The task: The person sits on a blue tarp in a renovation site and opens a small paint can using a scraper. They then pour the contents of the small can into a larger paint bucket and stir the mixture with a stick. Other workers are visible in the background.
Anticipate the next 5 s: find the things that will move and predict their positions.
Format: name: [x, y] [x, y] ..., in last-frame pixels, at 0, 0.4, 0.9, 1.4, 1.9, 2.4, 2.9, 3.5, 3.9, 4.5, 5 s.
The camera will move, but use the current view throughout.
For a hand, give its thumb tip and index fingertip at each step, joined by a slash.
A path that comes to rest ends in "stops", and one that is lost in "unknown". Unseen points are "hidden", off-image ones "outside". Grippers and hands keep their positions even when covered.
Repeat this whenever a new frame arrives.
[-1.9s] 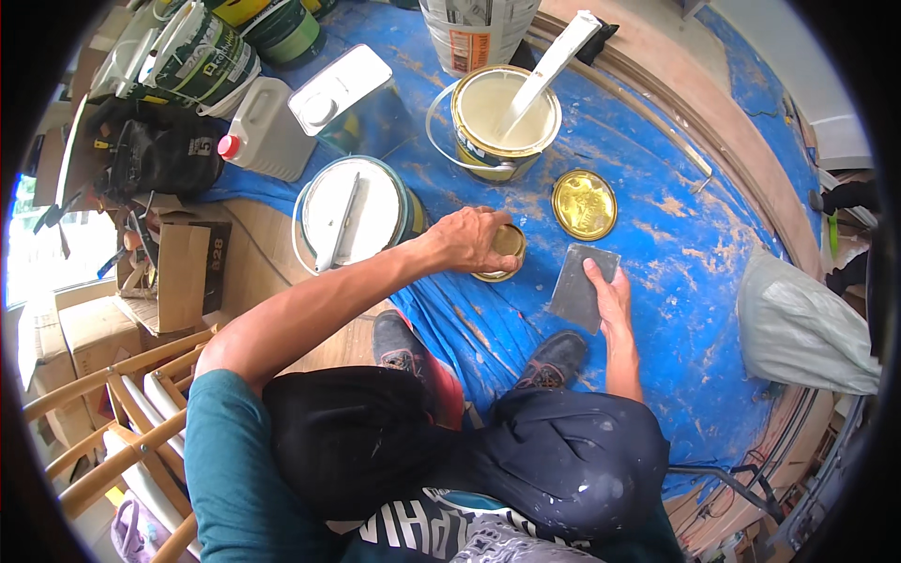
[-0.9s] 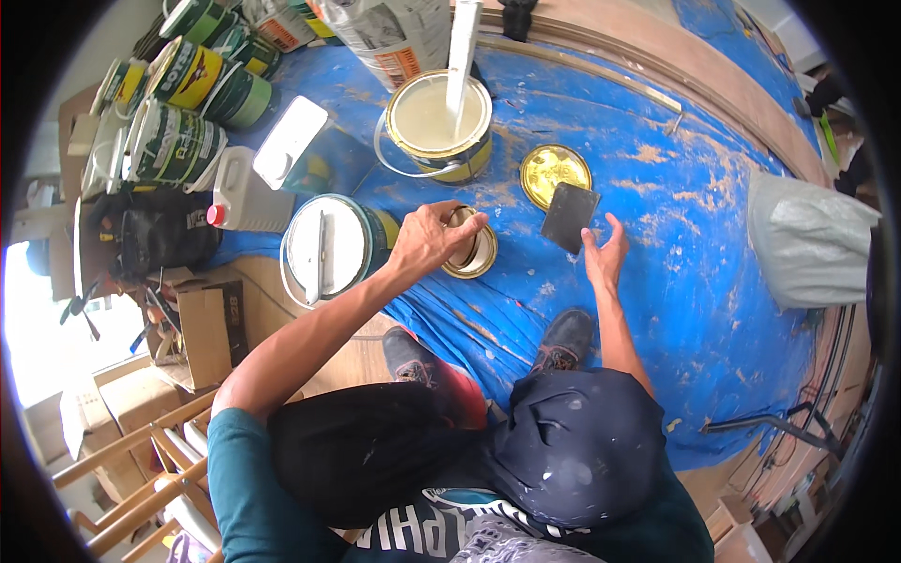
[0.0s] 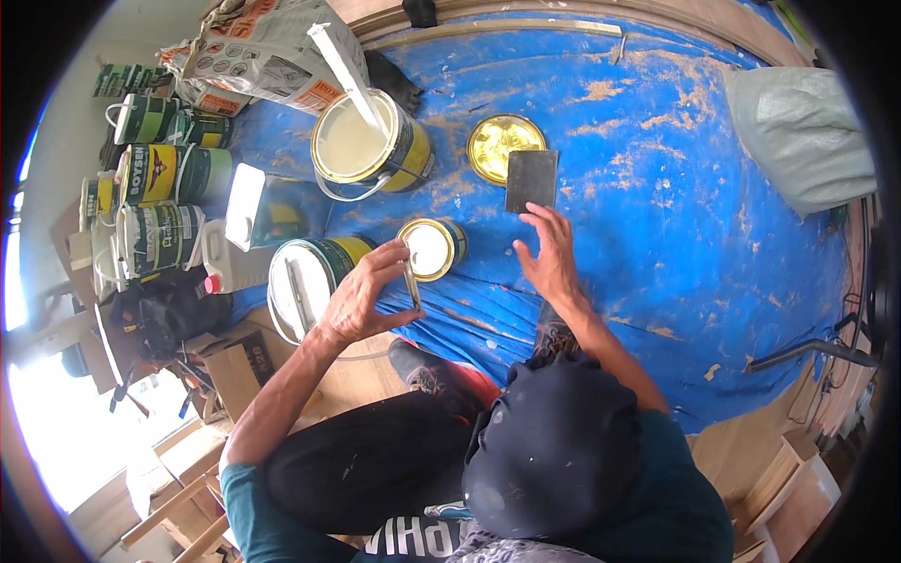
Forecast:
small green and yellow paint can: [434, 248] [429, 250] [425, 245] [360, 108] [334, 75] [364, 103] [363, 110] [367, 111] [358, 116] stops
small round can lid: [411, 281] [405, 274] [405, 264] [252, 119] [278, 67] [337, 105] [340, 112] [347, 115] stops
left hand: [417, 313]/[407, 264] [402, 310]/[411, 310] [400, 308]/[412, 312] [308, 153]/[200, 105] [257, 56]/[268, 66] [315, 85]/[332, 109] [318, 89]/[342, 119] [329, 92]/[344, 117] stops
right hand: [518, 245]/[524, 214] [452, 287]/[449, 214] [430, 273]/[434, 212] [388, 154]/[389, 58] [393, 97]/[354, 18] [437, 93]/[348, 73] [421, 91]/[345, 95] [432, 98]/[345, 95] [405, 94]/[347, 98] stops

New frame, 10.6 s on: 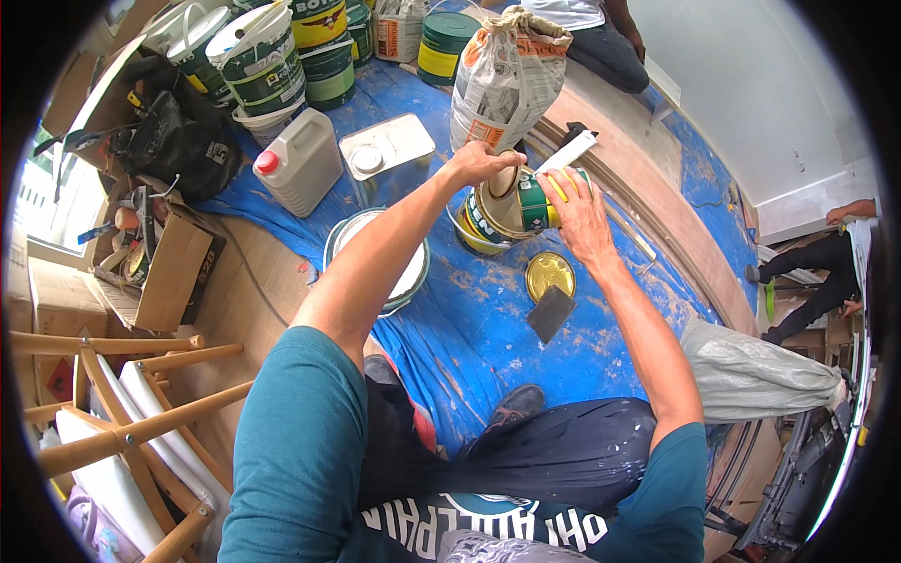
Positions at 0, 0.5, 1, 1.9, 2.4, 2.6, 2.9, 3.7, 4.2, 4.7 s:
small green and yellow paint can: hidden [548, 199] [548, 199] [549, 199] [549, 200] [548, 199] [549, 199] [540, 198] [532, 201] [526, 199]
small round can lid: [503, 179] [503, 179] [504, 179] [503, 180] [503, 180] [502, 180] [503, 179] [498, 180] [494, 170] [530, 141]
left hand: [523, 160]/[490, 171] [524, 160]/[491, 171] [525, 160]/[490, 172] [525, 159]/[492, 172] [525, 159]/[492, 172] [523, 158]/[490, 172] [523, 158]/[492, 172] [524, 168]/[491, 165] [513, 147]/[494, 158] [538, 113]/[536, 129]

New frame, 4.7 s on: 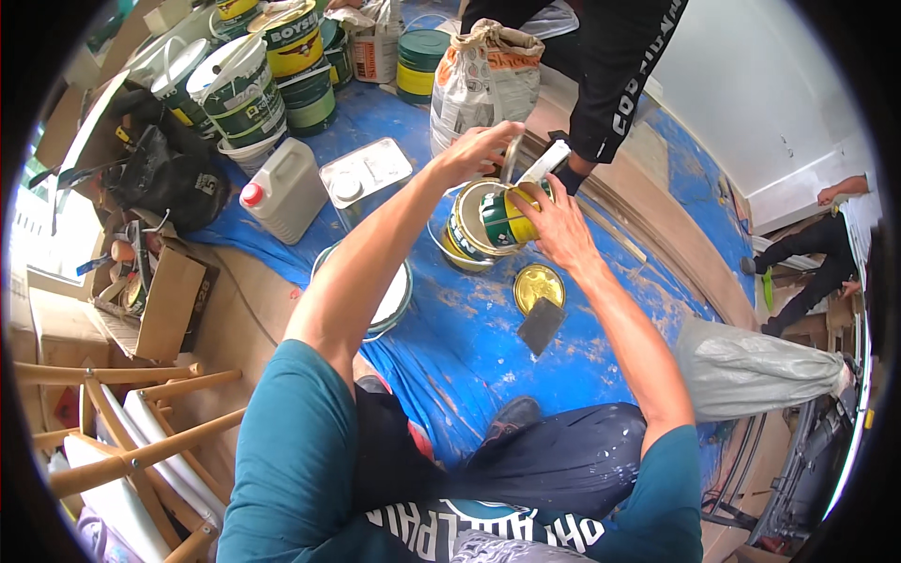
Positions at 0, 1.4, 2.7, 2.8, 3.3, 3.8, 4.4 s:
small green and yellow paint can: [511, 215] [536, 217] [542, 217] [542, 217] [541, 217] [535, 216] [532, 216]
small round can lid: [511, 158] [473, 191] [492, 176] [495, 169] [505, 152] [496, 93] [476, 291]
left hand: [516, 129]/[517, 144] [475, 159]/[463, 192] [476, 142]/[479, 185] [475, 137]/[481, 180] [501, 135]/[473, 129] [522, 122]/[462, 66] [457, 256]/[482, 282]
right hand: [542, 223]/[513, 196] [554, 244]/[547, 195] [558, 246]/[549, 195] [558, 246]/[548, 195] [559, 246]/[549, 194] [557, 244]/[546, 194] [554, 240]/[537, 191]

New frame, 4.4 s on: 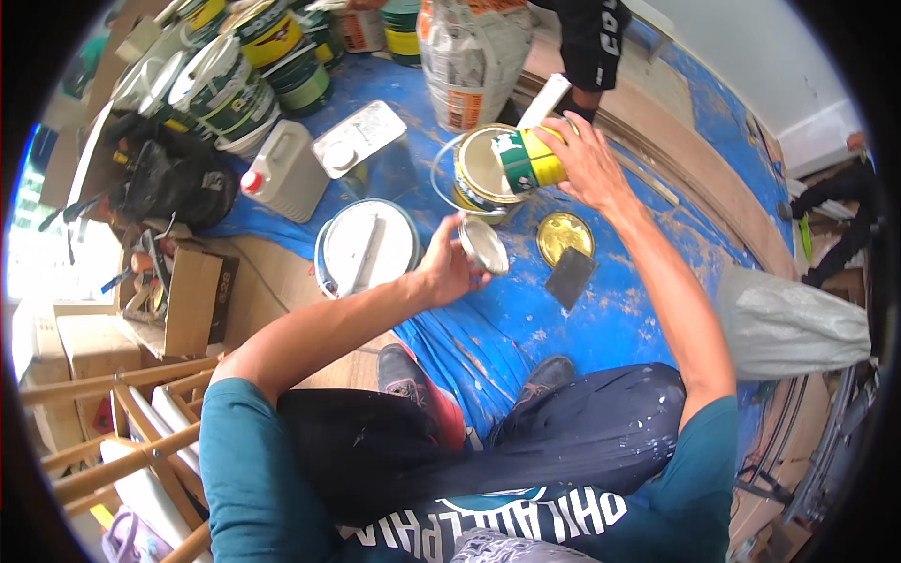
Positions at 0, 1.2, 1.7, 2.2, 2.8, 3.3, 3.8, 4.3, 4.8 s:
small round can lid: [483, 246] [504, 286] stops
large gold lid with grey underside: [565, 241] [565, 241] [576, 232] [467, 305] [452, 305] stops
white paint-coated stirring stick: [541, 107] [541, 107] [541, 107] [541, 107] [541, 107] [514, 113] [461, 117] stops
left hand: [456, 211]/[489, 235] [528, 241]/[522, 233] [571, 246]/[572, 233] [452, 343]/[462, 336] [538, 59]/[513, 47] [531, 104]/[516, 88] [477, 103]/[462, 77] stops
right hand: [562, 182]/[532, 130] [557, 180]/[534, 133] [559, 176]/[536, 134] [557, 174]/[530, 131] [560, 181]/[530, 131] [560, 188]/[531, 137] [558, 181]/[529, 123] [549, 186]/[534, 124] [545, 165]/[544, 97]

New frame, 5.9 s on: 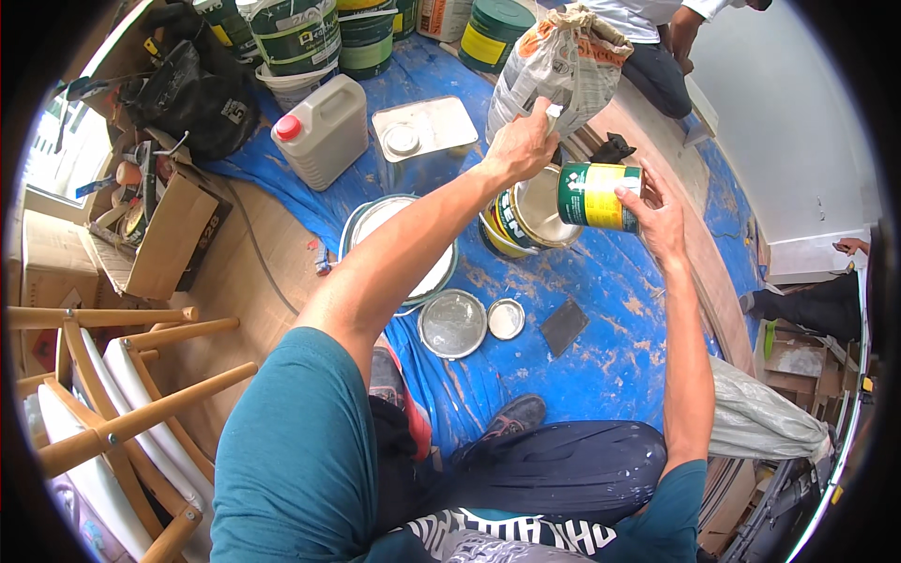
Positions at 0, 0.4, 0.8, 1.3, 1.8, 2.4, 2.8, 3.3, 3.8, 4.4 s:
small green and yellow paint can: [600, 196] [588, 203] [600, 212] [608, 216] [607, 215] [604, 217] [602, 217] [603, 217] [589, 213] [574, 208]
white paint-coated stirring stick: [541, 145] [538, 143] [532, 157] [564, 168] [549, 159] [569, 186] [553, 172] [575, 178] [550, 191] [530, 175]
left hand: [556, 136]/[544, 110] [554, 134]/[541, 110] [554, 134]/[543, 113] [583, 148]/[574, 138] [576, 119]/[565, 111] [581, 168]/[575, 156] [572, 151]/[565, 142] [592, 162]/[585, 148] [562, 172]/[555, 160] [533, 157]/[532, 150]
right hand: [619, 191]/[638, 161] [608, 196]/[625, 169] [625, 209]/[636, 183] [633, 219]/[640, 189] [630, 220]/[639, 190] [623, 222]/[636, 188] [621, 225]/[635, 189] [621, 225]/[635, 188] [609, 215]/[623, 180] [575, 218]/[602, 172]

